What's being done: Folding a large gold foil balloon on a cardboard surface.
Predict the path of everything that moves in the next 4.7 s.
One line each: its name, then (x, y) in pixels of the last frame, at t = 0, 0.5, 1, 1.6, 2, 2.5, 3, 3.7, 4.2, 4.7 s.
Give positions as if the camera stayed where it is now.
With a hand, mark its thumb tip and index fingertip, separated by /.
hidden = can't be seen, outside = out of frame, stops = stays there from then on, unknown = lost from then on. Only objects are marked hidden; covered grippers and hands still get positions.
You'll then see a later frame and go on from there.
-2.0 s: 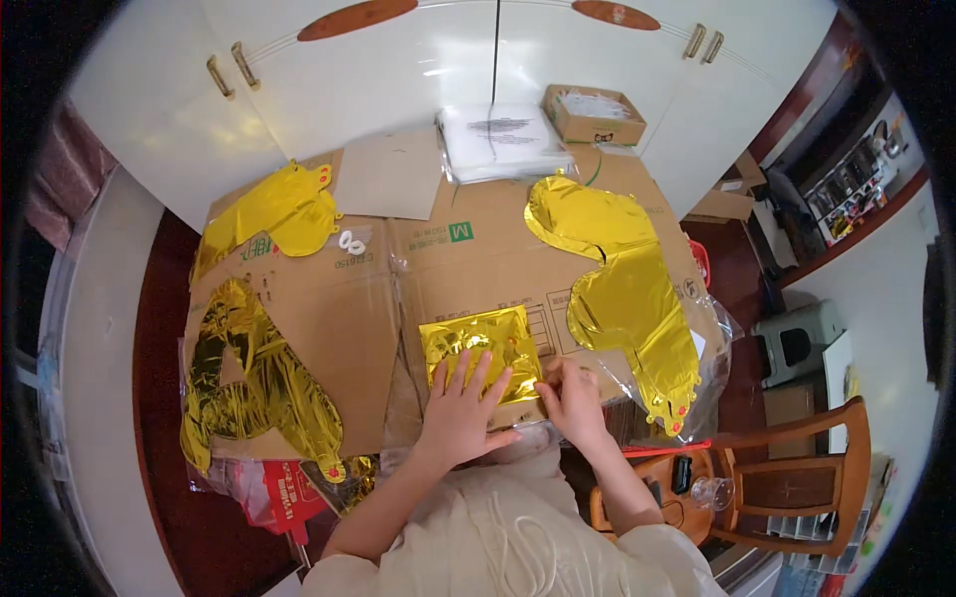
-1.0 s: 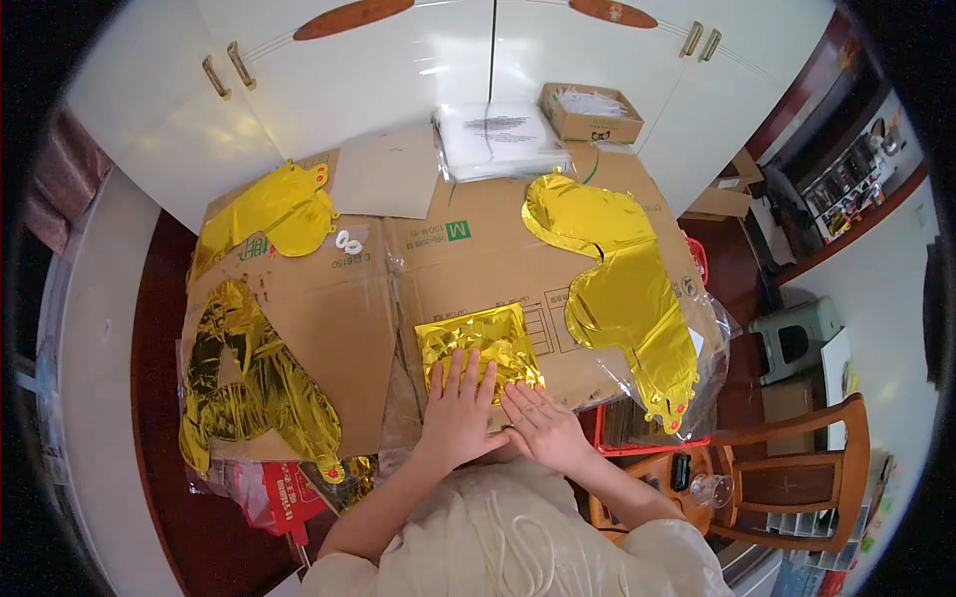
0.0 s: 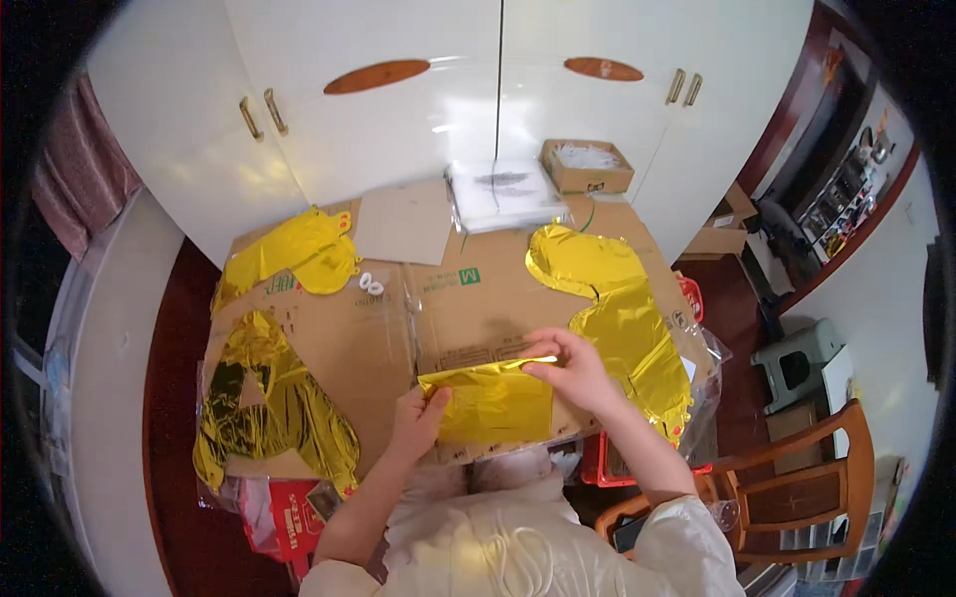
folded gold foil balloon: (490, 400) (483, 382) (479, 386) (484, 388) (487, 390) (491, 378) stops
left hand: (447, 394)/(452, 389) (448, 378)/(453, 372) (444, 378)/(449, 374) (448, 377)/(453, 375) (449, 378)/(452, 374) (445, 358)/(439, 345) (506, 407)/(490, 363) (523, 420)/(502, 362) unknown
right hand: (527, 369)/(522, 348) (516, 355)/(509, 345) (515, 346)/(512, 339) (507, 350)/(509, 348) (511, 345)/(510, 349) (513, 330)/(518, 327) (516, 331)/(519, 323) (520, 334)/(527, 322) (521, 341)/(530, 322) (482, 393)/(486, 339)

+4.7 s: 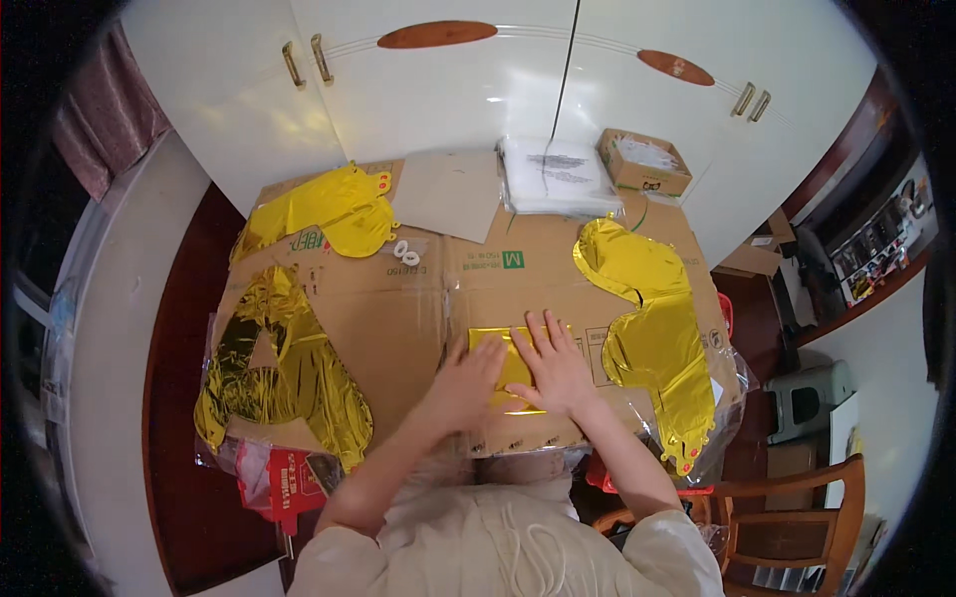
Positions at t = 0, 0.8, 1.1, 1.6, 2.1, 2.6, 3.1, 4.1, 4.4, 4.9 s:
FALL printed card with grey back: (447, 196) (447, 196) (447, 196) (447, 196) (447, 196) (447, 196) (451, 191) (452, 193) (452, 180) (470, 174)
left hand: (513, 399)/(499, 343) (487, 387)/(483, 331) (499, 417)/(490, 337) (489, 420)/(479, 331) (488, 420)/(478, 331) (442, 229)/(446, 217) (447, 227)/(446, 216) (418, 208)/(397, 193) (415, 173)/(414, 174) (435, 159)/(451, 164)
right hand: (508, 383)/(520, 327) (505, 401)/(518, 329) (505, 403)/(523, 327) (550, 417)/(551, 330) (502, 407)/(502, 339) stops

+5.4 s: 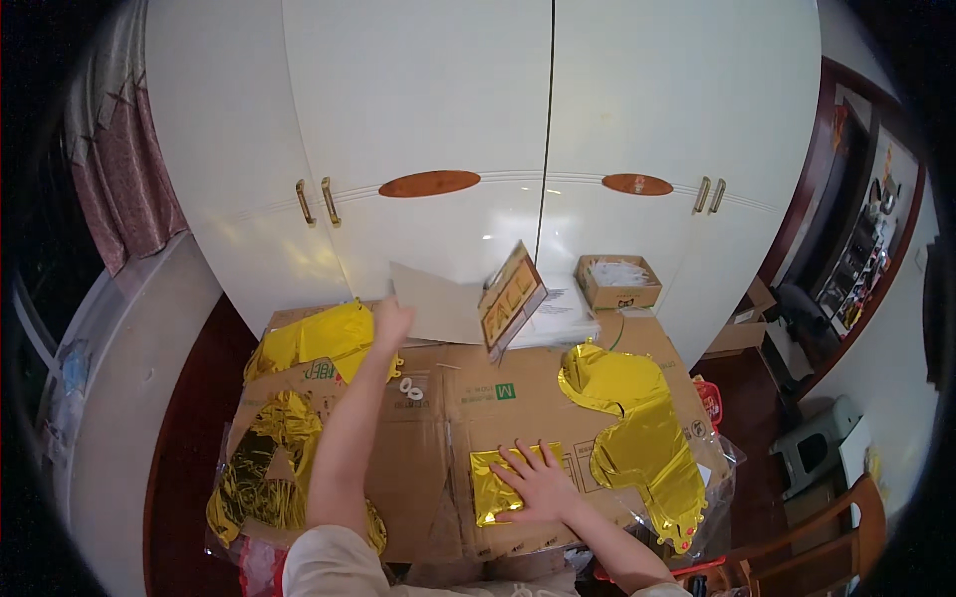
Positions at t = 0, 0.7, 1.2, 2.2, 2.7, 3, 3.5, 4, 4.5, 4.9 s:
grey backing card: (439, 306) (463, 420) (504, 476) stops
small white ribbon roll: (415, 394) (415, 394) (415, 394) (415, 394) (415, 394) (415, 394) (415, 394) (415, 394) (437, 466) (459, 529)
left hand: (408, 307)/(404, 302) (421, 443)/(421, 428) (464, 498)/(463, 484) (505, 521)/(486, 464) (490, 522)/(478, 465) (465, 517)/(470, 475) (480, 528)/(484, 492) (415, 428)/(415, 419) (434, 428)/(428, 424) (456, 521)/(460, 522)

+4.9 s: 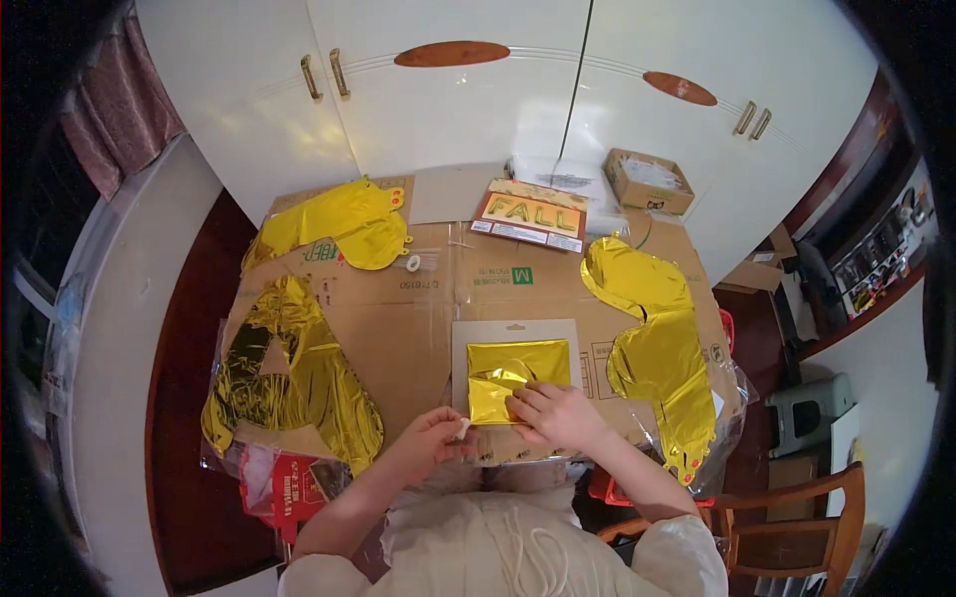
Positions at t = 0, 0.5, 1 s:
small white ribbon roll: (462, 428) (499, 393) (516, 389)
left hand: (459, 419)/(463, 421) (490, 404)/(493, 394) (522, 439)/(519, 401)
right hand: (522, 425)/(515, 400) (540, 391)/(541, 386) (543, 386)/(537, 376)

